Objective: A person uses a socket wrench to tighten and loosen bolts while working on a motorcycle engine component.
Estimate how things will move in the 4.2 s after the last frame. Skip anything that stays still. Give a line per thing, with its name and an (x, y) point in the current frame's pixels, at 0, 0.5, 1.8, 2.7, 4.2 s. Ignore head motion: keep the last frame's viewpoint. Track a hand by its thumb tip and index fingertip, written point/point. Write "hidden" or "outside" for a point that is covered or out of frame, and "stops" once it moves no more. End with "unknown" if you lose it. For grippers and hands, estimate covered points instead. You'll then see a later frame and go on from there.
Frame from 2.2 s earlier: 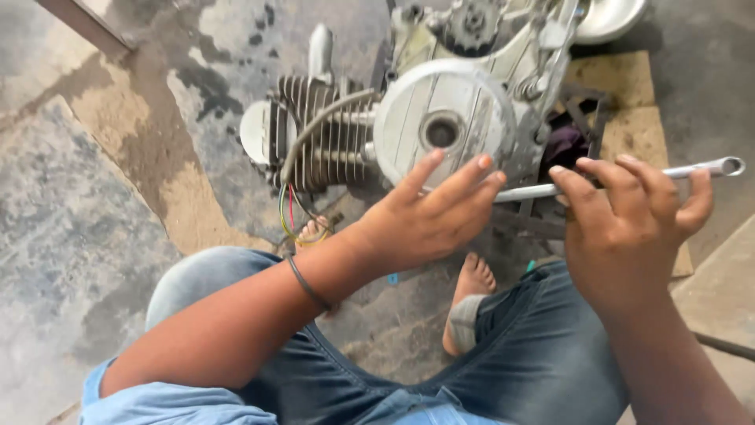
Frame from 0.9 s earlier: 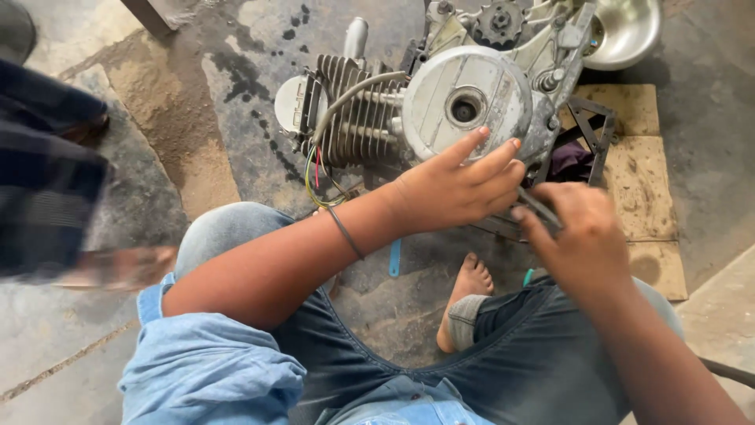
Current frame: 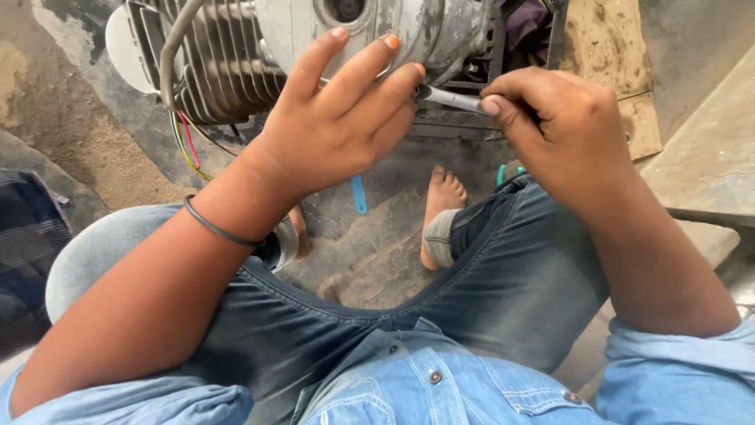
silver ring wrench: (519, 114) (479, 158) (519, 114) (535, 101) (492, 143)
left hand: (377, 111)/(378, 107) (373, 101)/(375, 96) (333, 105)/(340, 58) (369, 107)/(380, 85) (328, 120)/(328, 22)
right hand: (484, 102)/(495, 97) (445, 139)/(435, 125) (434, 89)/(464, 95) (505, 111)/(525, 82) (494, 172)/(468, 168)

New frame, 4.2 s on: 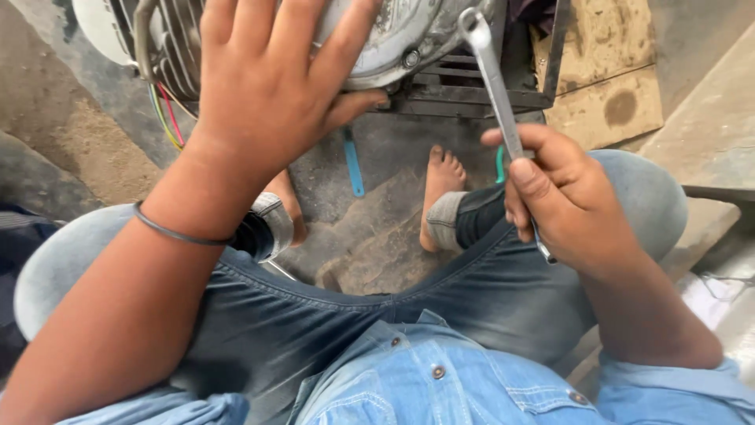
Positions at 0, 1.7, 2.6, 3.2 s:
silver ring wrench: (511, 136) (547, 67) (576, 54) (576, 21)
right hand: (513, 165)/(485, 162) (505, 102)/(531, 81) (568, 66)/(580, 35) outside/(730, 36)

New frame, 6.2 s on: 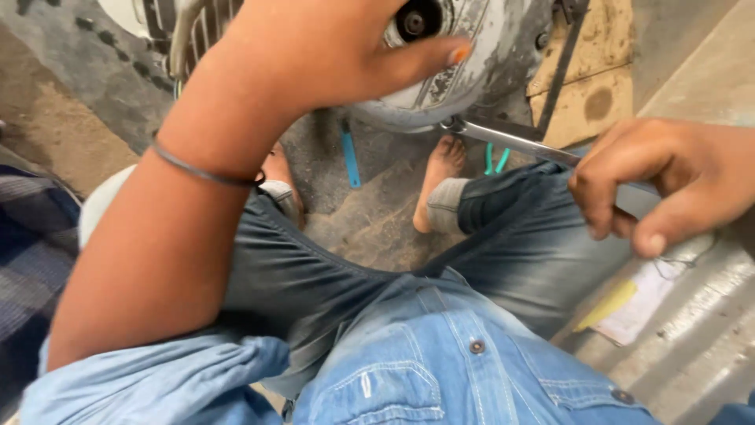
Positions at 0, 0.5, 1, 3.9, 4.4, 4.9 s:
silver ring wrench: (572, 161) (566, 167) (608, 186) hidden (415, 146) (368, 146)
motorcycle engine: (383, 18) (399, 15) (402, 18) hidden hidden hidden
left hand: (438, 58)/(404, 21) (424, 48)/(422, 6) (485, 138)/(568, 62) unknown
right hand: (648, 248)/(629, 232) (623, 198)/(662, 170) (551, 208)/(580, 196) unknown

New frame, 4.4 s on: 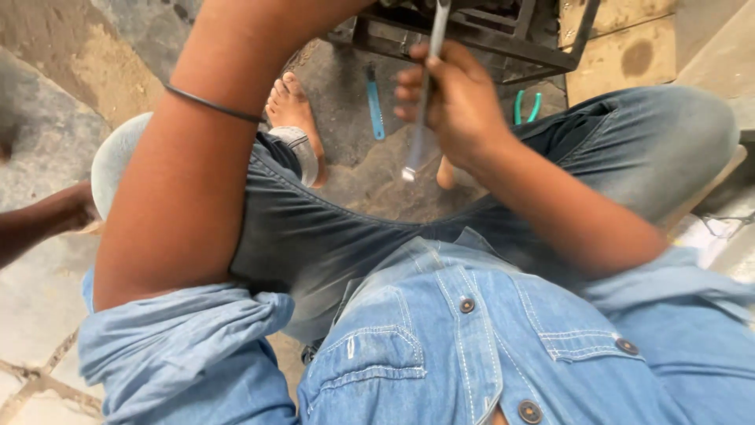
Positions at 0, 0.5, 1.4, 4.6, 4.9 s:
silver ring wrench: (426, 83) (378, 83) (382, 122) (396, 110) (423, 106)
right hand: (433, 58)/(413, 55) (394, 42)/(377, 30) (354, 166)/(360, 154) (389, 153)/(394, 146) (402, 150)/(405, 139)

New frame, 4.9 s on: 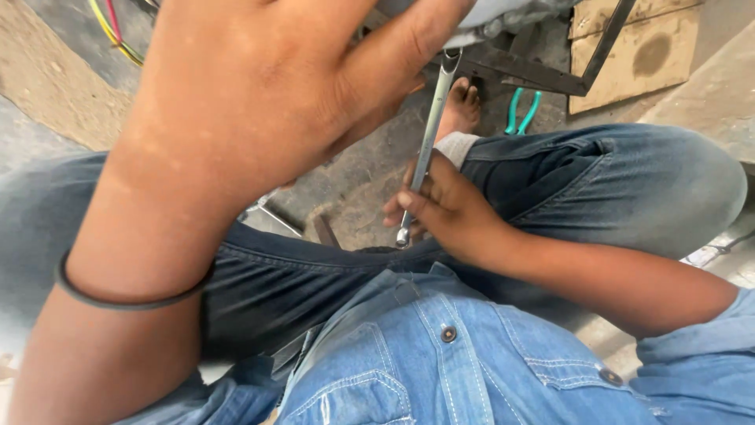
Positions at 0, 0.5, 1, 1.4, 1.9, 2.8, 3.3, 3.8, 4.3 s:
silver ring wrench: (428, 144) (420, 147) (452, 165) (433, 155) (422, 215) (452, 232) (478, 177) (424, 163) (562, 124)
motorcycle engine: (413, 4) (395, 11) outside outside outside stops
left hand: (355, 66)/(416, 1) (358, 51)/(399, 16) (368, 84)/outside (383, 89)/outside (455, 43)/(441, 10) (427, 26)/(412, 33) (419, 12)/(396, 28) (410, 31)/(410, 45) (424, 23)/(421, 11)
right hand: (402, 197)/(406, 181) (404, 188)/(405, 180) (454, 188)/(444, 197) (441, 186)/(427, 154) (423, 227)/(422, 220) (439, 244)/(435, 244) (474, 182)/(463, 183) (425, 139)/(415, 120) (499, 80)/(480, 93)

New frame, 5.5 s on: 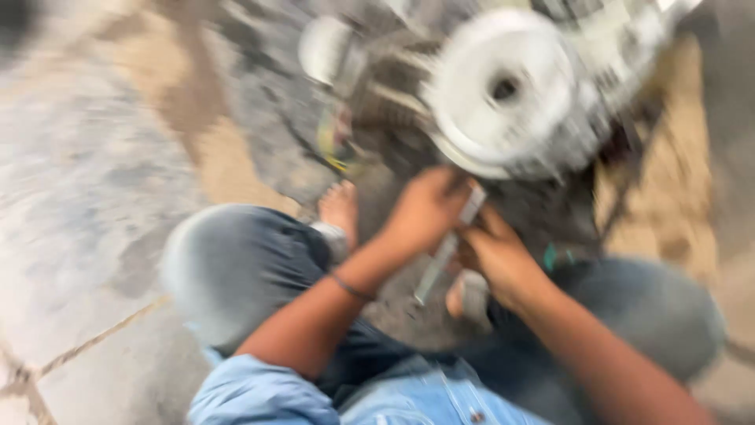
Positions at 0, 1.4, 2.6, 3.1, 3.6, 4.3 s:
silver ring wrench: (448, 246) (573, 258) (567, 249) (567, 248) (563, 243) (557, 252)
left hand: (472, 186)/(467, 181) (485, 189)/(463, 179) (493, 189)/(473, 185) (486, 190)/(470, 180) (489, 185)/(468, 182) (476, 182)/(463, 175)
right hand: (462, 225)/(458, 202) (586, 231)/(568, 226) (579, 225)/(560, 221) (578, 226)/(559, 221) (575, 223)/(557, 217) (562, 231)/(543, 227)

